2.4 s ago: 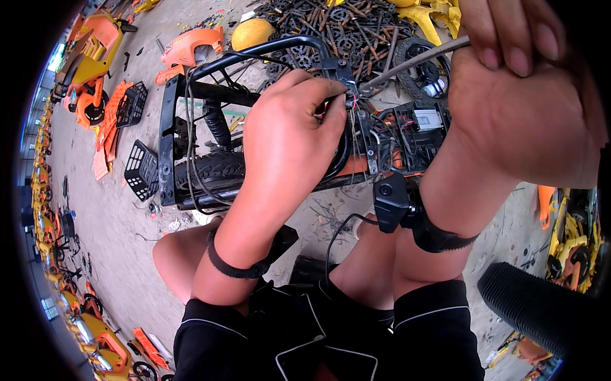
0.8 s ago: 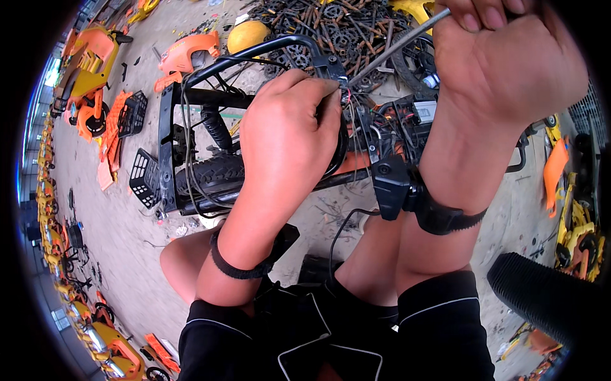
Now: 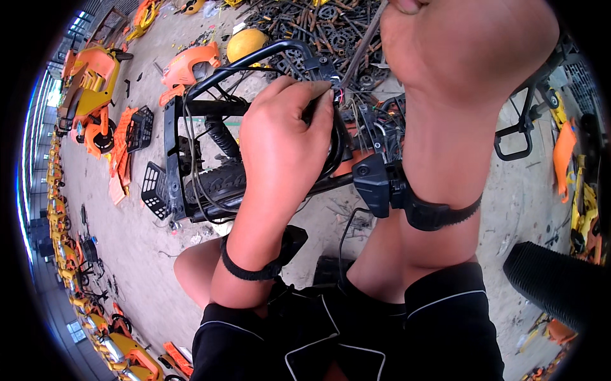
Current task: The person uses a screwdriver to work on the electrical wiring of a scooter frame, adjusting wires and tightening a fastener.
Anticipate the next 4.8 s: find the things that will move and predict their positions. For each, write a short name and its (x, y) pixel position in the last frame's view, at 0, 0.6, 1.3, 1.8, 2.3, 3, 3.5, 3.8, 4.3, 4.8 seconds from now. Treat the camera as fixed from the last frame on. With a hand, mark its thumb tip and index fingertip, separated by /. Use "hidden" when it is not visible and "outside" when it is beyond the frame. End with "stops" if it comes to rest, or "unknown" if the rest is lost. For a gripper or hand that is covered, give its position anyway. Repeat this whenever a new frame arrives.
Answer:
long black-handled screwdriver: (376, 21) (422, 13) (433, 14) (436, 14) (435, 16) (417, 26) (400, 14) (416, 17) (405, 19) (405, 19)
bundle of electrical wires: (339, 96) (318, 104) (322, 97) (323, 94) (326, 95) (323, 104) (329, 92) (343, 91) stops
left hand: (325, 99)/(320, 91) (312, 99)/(312, 90) (316, 96)/(312, 89) (319, 93)/(314, 85) (320, 95)/(313, 89) (315, 97)/(311, 91) (328, 92)/(325, 84) (337, 97)/(334, 87) (336, 102)/(333, 84) (329, 101)/(331, 83)

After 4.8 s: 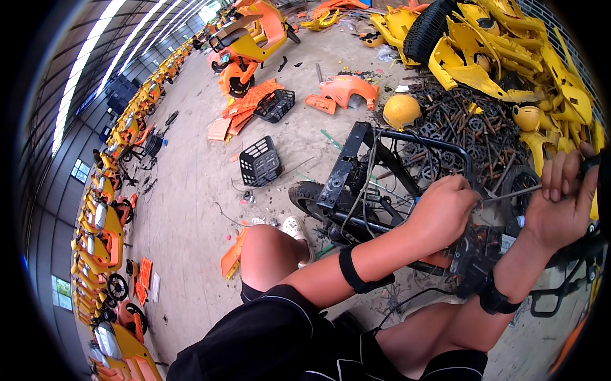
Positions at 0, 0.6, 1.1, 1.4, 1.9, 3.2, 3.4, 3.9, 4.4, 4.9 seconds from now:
long black-handled screwdriver: (533, 189) (535, 190) (538, 191) (535, 190) (544, 193) (534, 186) (538, 188) (534, 187) (532, 187) (525, 185)

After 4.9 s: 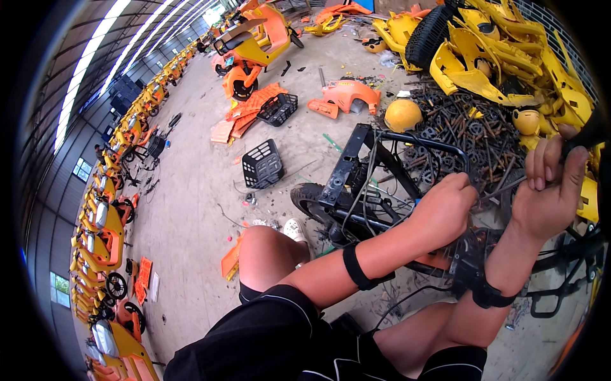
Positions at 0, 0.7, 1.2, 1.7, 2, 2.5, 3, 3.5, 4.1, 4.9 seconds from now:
long black-handled screwdriver: (520, 180) (517, 179) (529, 183) (515, 184) (517, 183) (541, 190) (542, 192) stops
right hand: (580, 150)/(558, 118) (575, 142)/(551, 117) (588, 156)/(569, 124) (577, 150)/(550, 118) (578, 149)/(556, 118) (600, 172)/(586, 136) (602, 176)/(588, 138) unknown

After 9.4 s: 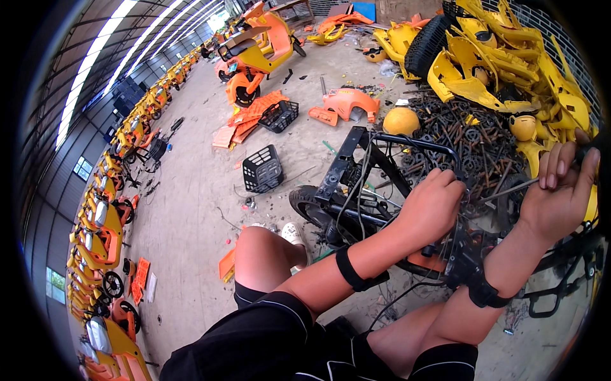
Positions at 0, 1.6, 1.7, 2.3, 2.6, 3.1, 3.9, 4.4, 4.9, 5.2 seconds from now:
long black-handled screwdriver: (532, 181) (531, 181) (531, 181) (539, 184) (528, 179) (524, 176) (515, 177) (516, 174) (523, 174) (521, 171)
left hand: (457, 199)/(459, 191) (452, 198)/(458, 191) (452, 198)/(458, 191) (455, 195)/(459, 188) (453, 195)/(457, 189) (454, 196)/(458, 188) (455, 196)/(457, 190) (455, 203)/(457, 197) (456, 211)/(458, 199) (456, 212)/(457, 199)
right hand: (591, 156)/(572, 122) (590, 154)/(572, 124) (590, 154)/(572, 124) (598, 169)/(577, 133) (594, 156)/(570, 129) (583, 137)/(557, 120) (573, 137)/(551, 123) (577, 144)/(557, 123) (571, 142)/(560, 129) (567, 136)/(556, 118)

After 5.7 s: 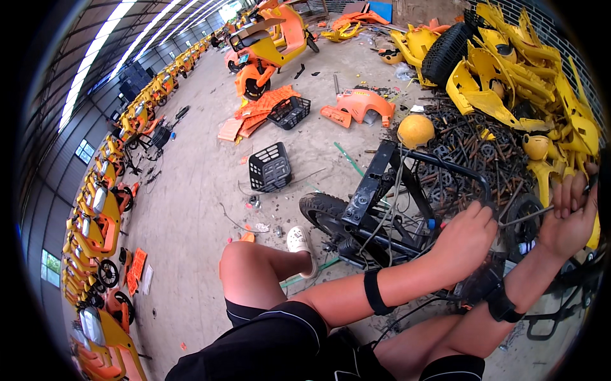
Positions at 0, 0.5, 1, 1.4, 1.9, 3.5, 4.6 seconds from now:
long black-handled screwdriver: (548, 209) (545, 211) (546, 211) (544, 208) (545, 206) (545, 205) (556, 232)
left hand: (480, 245)/(484, 232) (482, 235)/(483, 229) (485, 230)/(484, 226) stops
right hand: (592, 182)/(585, 161) (597, 189)/(584, 162) (599, 188)/(583, 157) (597, 180)/(580, 147) stops

